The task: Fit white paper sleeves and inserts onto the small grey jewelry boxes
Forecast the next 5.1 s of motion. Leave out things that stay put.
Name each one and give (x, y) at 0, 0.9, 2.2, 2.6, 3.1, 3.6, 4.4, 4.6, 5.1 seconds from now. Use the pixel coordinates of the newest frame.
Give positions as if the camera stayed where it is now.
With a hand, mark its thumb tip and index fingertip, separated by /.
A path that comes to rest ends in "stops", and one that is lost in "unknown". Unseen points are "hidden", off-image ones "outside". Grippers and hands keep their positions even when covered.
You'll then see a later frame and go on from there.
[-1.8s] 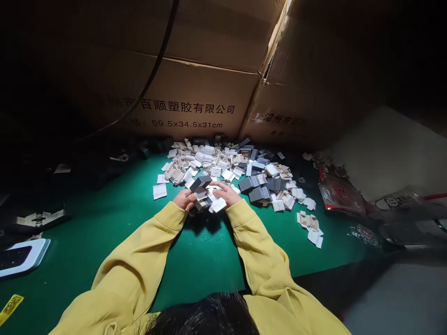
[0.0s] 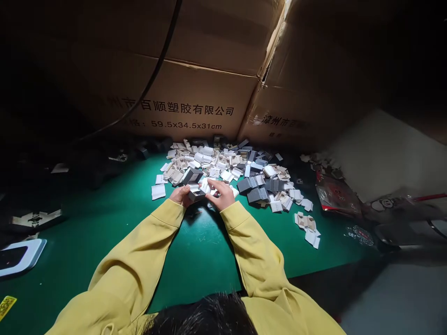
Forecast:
white folded paper insert: (205, 187) (206, 187) (212, 178) (206, 181) (206, 191) (200, 189) (196, 185) (196, 184) hidden
left hand: (190, 184)/(198, 186) (193, 188)/(201, 189) (198, 190)/(202, 188) (200, 193)/(202, 185) (201, 194)/(202, 185) (196, 188)/(198, 187) (191, 183)/(197, 179) (191, 184)/(197, 179) (201, 190)/(202, 188)
right hand: (205, 194)/(205, 181) (206, 195)/(204, 183) (208, 185)/(208, 177) (201, 189)/(205, 180) (200, 196)/(202, 189) (195, 200)/(198, 187) (199, 193)/(198, 189) (200, 193)/(197, 190) (201, 191)/(204, 184)

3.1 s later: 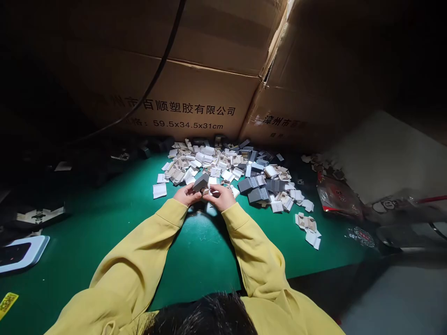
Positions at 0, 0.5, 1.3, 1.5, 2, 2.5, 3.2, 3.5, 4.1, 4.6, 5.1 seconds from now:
white folded paper insert: (207, 190) (201, 189) (197, 184) (197, 183) hidden hidden hidden hidden hidden hidden hidden
left hand: (202, 193)/(202, 184) (197, 187)/(199, 186) (192, 182)/(198, 178) (192, 183)/(198, 178) (202, 190)/(203, 187) (200, 189)/(204, 185) (202, 186)/(202, 176) (202, 186)/(203, 178) (203, 187)/(204, 178) stops

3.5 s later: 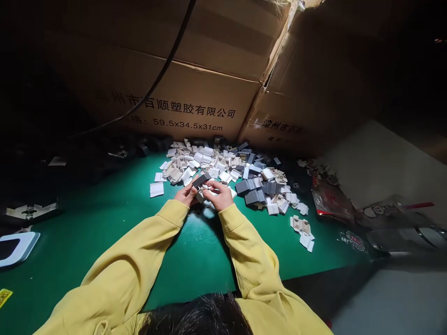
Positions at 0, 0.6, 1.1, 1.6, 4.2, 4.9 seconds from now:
small grey jewelry box: (200, 184) (201, 185) (203, 186) (204, 187) (214, 195) (263, 171)
left hand: (200, 186)/(201, 178) (201, 188)/(202, 178) (202, 188)/(200, 180) (200, 189)/(202, 182) (211, 210)/(213, 190) (269, 177)/(272, 162)

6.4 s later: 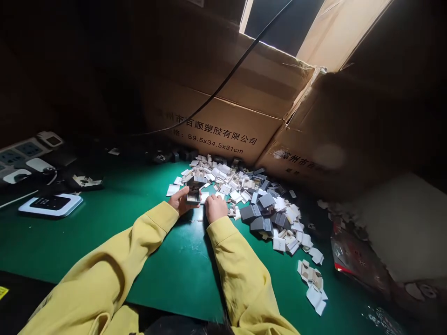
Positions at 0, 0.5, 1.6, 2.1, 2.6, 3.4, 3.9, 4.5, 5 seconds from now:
small grey jewelry box: (195, 191) (215, 197) (221, 206) (220, 203) (222, 204) (221, 204) (220, 203) (208, 189) (213, 196)
left hand: (189, 184)/(199, 185) (210, 190)/(218, 195) (218, 200)/(223, 198) (218, 199)/(223, 198) (219, 198)/(223, 199) (219, 199)/(223, 201) (216, 201)/(222, 199) (202, 187)/(214, 187) (209, 192)/(220, 194)
right hand: (209, 201)/(207, 204) (249, 201)/(247, 203) (217, 208)/(214, 209) (220, 211)/(213, 208) (225, 203)/(224, 201) (220, 203)/(221, 204) (217, 203)/(219, 205) (234, 190)/(233, 187) (232, 191)/(232, 191)

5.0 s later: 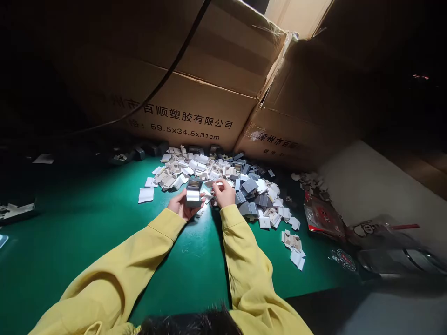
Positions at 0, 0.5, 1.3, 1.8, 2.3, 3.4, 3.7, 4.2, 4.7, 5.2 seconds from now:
small grey jewelry box: (193, 194) (200, 198) (201, 199) (205, 200) (206, 203) (208, 204) (206, 203) (149, 181) (154, 184) (179, 201)
white paper lid insert: (212, 186) (217, 192) (218, 198) (212, 197) (210, 198) (213, 199) hidden hidden hidden hidden
white folded paper sleeve: hidden hidden hidden hidden hidden hidden hidden (174, 177) (186, 177) (201, 204)
left hand: (189, 190)/(200, 190) (195, 193)/(205, 195) (197, 193)/(207, 195) (199, 196)/(209, 198) (201, 197)/(209, 198) (205, 201)/(212, 199) (202, 198)/(210, 194) (135, 181)/(153, 174) (138, 177)/(157, 171) (173, 188)/(189, 190)
right hand: (213, 185)/(213, 185) (217, 195)/(223, 188) (220, 193)/(219, 191) (216, 195)/(213, 195) (214, 196)/(210, 196) (216, 196)/(217, 195) (213, 195)/(214, 193) (170, 180)/(173, 176) (183, 173)/(185, 170) (202, 201)/(197, 209)

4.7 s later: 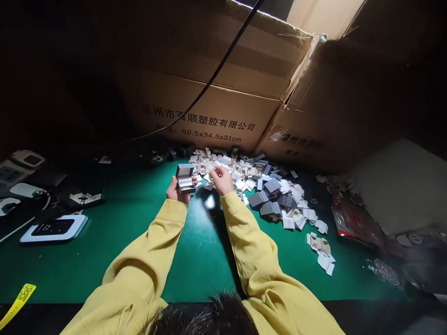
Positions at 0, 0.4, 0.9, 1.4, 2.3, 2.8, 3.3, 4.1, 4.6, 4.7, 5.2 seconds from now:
small grey jewelry box: (185, 180) (207, 196) (204, 187) (208, 189) (214, 192) (218, 194) (219, 193) (220, 193) (217, 192) stops
white folded paper sleeve: (212, 174) (226, 199) (226, 193) (227, 196) (227, 195) (229, 189) (227, 194) (226, 199) (220, 196) (218, 195) (217, 192)
left hand: (173, 174)/(188, 169) (201, 184)/(215, 187) (193, 184)/(209, 185) unknown
right hand: (210, 171)/(211, 168) (227, 197)/(223, 203) (226, 198)/(230, 187) (224, 201)/(225, 192) (224, 202)/(225, 190) (230, 194)/(232, 188) (220, 200)/(224, 192) (219, 204)/(220, 197) (213, 207)/(219, 193) (215, 206)/(218, 192) (215, 202)/(213, 198)

